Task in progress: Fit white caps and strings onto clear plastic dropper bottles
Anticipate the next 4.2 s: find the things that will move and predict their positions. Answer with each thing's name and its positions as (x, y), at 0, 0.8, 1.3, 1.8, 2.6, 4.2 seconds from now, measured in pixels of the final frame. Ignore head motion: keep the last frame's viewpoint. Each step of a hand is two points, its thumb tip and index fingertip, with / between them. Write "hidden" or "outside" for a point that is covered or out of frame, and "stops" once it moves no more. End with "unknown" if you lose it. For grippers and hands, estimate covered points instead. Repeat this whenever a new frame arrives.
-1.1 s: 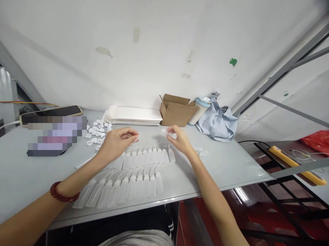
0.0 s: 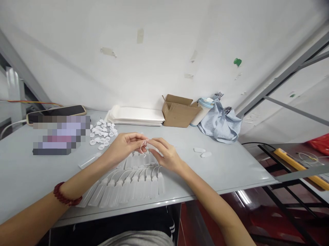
clear plastic dropper bottle: (151, 146) (151, 147) (152, 148) (154, 150) (155, 147) (166, 182)
clear dropper tip with string: (144, 143) (147, 145) (148, 144) (154, 138) (156, 136) (165, 171)
left hand: (148, 141)/(148, 142) (153, 145)/(151, 144) (150, 146)/(151, 148) (149, 148)/(150, 139) (153, 154)/(160, 141) (136, 130)/(135, 133)
right hand: (153, 149)/(145, 141) (151, 152)/(150, 143) (149, 153)/(151, 145) (155, 146)/(153, 141) (156, 146)/(153, 142) (202, 152)/(195, 147)

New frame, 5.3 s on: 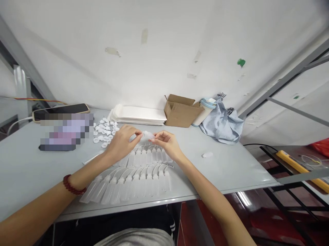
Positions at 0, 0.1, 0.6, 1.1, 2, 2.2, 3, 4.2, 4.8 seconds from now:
clear plastic dropper bottle: (148, 137) (148, 137) (147, 138) (150, 139) (152, 142) (152, 143) (154, 149) (173, 182) (174, 182)
clear plastic dropper bottle: (207, 155) (207, 155) (207, 155) (207, 155) (207, 155) (207, 155) (207, 155) (206, 152) (163, 129)
clear dropper tip with string: (141, 135) (141, 134) (143, 135) (147, 134) (150, 131) (151, 131) (154, 136) hidden (172, 171)
left hand: (141, 134)/(141, 137) (142, 134)/(141, 137) (142, 136)/(144, 136) (143, 138)/(150, 135) (146, 140)/(150, 135) (152, 149)/(155, 134) (152, 154)/(160, 143) (173, 184)/(169, 175) (142, 133)/(143, 134)
right hand: (152, 141)/(157, 140) (151, 142)/(156, 140) (148, 145)/(152, 139) (148, 144)/(150, 133) (153, 143)/(148, 136) (154, 143)/(147, 138) (157, 147)/(150, 147) (201, 153)/(198, 150) (162, 131)/(161, 127)

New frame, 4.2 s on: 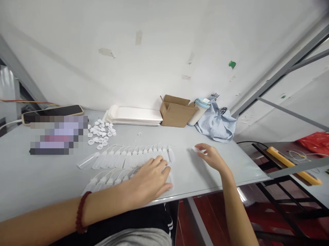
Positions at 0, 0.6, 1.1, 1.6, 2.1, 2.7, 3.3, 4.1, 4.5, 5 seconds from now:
clear plastic dropper bottle: (201, 151) (159, 129) (155, 136) (147, 142) (147, 142) (148, 144) (157, 145) (171, 171) (176, 180) (176, 180)
clear dropper tip with string: (139, 135) (140, 132) (140, 137) (139, 142) (141, 139) (146, 136) (156, 131) (169, 159) (174, 170) (174, 170)
left hand: (170, 183)/(166, 175) (138, 133)/(140, 135) (143, 135)/(142, 135) (144, 138)/(143, 142) (145, 137)/(145, 139) (147, 141)/(145, 141) (154, 151)/(160, 137) (180, 189)/(176, 183) (169, 173)/(167, 163) (115, 131)/(115, 125)
right hand: (197, 152)/(194, 149) (158, 132)/(158, 127) (154, 138)/(153, 134) (148, 146)/(145, 138) (146, 147)/(145, 139) (147, 147)/(143, 141) (156, 141)/(147, 140) (171, 139)/(171, 141) (170, 147)/(175, 151) (169, 152)/(175, 155)

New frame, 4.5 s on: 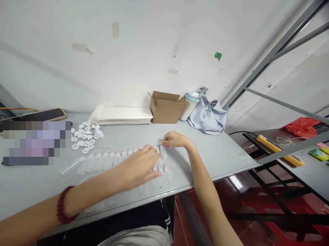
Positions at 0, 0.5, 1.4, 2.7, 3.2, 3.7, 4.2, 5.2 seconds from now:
clear dropper bottle with string: (163, 152) (164, 152) (156, 133) (137, 141) (136, 145) (135, 142) (133, 147) (137, 141)
small white cap: hidden hidden (109, 130) (128, 143) (129, 144) (126, 143) (125, 149) (129, 141)
left hand: (160, 170)/(158, 161) (102, 133)/(102, 127) (111, 131)/(111, 130) (132, 146)/(134, 147) (132, 147)/(134, 149) (130, 141)/(125, 155) (130, 144)/(127, 156) (132, 145)/(130, 152)
right hand: (161, 144)/(167, 147) (161, 149)/(167, 151) (153, 134)/(155, 132) (138, 143)/(135, 139) (138, 143)/(136, 137) (136, 144)/(136, 143) stops

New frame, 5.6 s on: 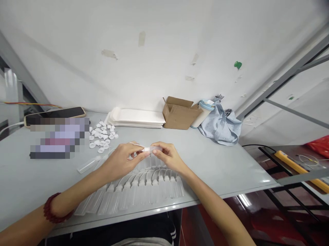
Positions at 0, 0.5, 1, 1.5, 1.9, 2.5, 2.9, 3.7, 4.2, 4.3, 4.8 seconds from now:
clear dropper bottle with string: (153, 150) (154, 151) (162, 136) stops
small white cap: (147, 149) (147, 152) (157, 134) stops
clear dropper bottle with string: hidden hidden (168, 158) (168, 158) (168, 158) (171, 155) (162, 146) (152, 151) (153, 152) (154, 152) (153, 156)
small white cap: hidden hidden hidden hidden hidden (127, 135) (141, 146) (145, 149) (146, 150) stops
left hand: (149, 150)/(145, 160) (147, 154)/(142, 160) (117, 135)/(117, 138) (116, 139)/(115, 142) (119, 139)/(118, 141) (130, 137)/(129, 137) (145, 146)/(144, 146) (146, 149)/(145, 152) (147, 151)/(145, 154) (147, 152)/(147, 153) (150, 152)/(149, 158)
right hand: (152, 150)/(149, 151) (152, 149)/(150, 153) (164, 138)/(160, 132) (163, 137)/(162, 132) (170, 156)/(178, 161) (169, 154)/(177, 157) (160, 144)/(161, 149) (153, 150)/(147, 150) (154, 149)/(152, 150) stops

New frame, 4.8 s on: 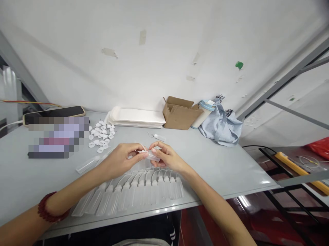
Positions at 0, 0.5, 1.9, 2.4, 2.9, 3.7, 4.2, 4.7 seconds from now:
clear dropper bottle with string: (153, 156) (150, 150) (152, 151) (152, 153) (157, 143) (160, 142) (160, 142) hidden
small white cap: (145, 153) (143, 149) (145, 151) (144, 152) (151, 141) (155, 140) stops
clear dropper bottle with string: (163, 160) (163, 160) (163, 160) (163, 160) (163, 160) (163, 160) (166, 158) (158, 148)
small white cap: hidden hidden hidden hidden hidden hidden (116, 137) (140, 148)
left hand: (149, 153)/(148, 158) (147, 152)/(147, 152) (148, 149)/(142, 162) (147, 155)/(141, 158) (134, 142)/(133, 142) (109, 143)/(109, 148) (118, 137)/(114, 142) (147, 150)/(142, 150)
right hand: (152, 148)/(151, 151) (155, 146)/(154, 155) (151, 154)/(149, 148) (152, 150)/(155, 160) (159, 138)/(162, 149) (162, 148)/(168, 149) (165, 156)/(172, 161) (156, 147)/(155, 147)

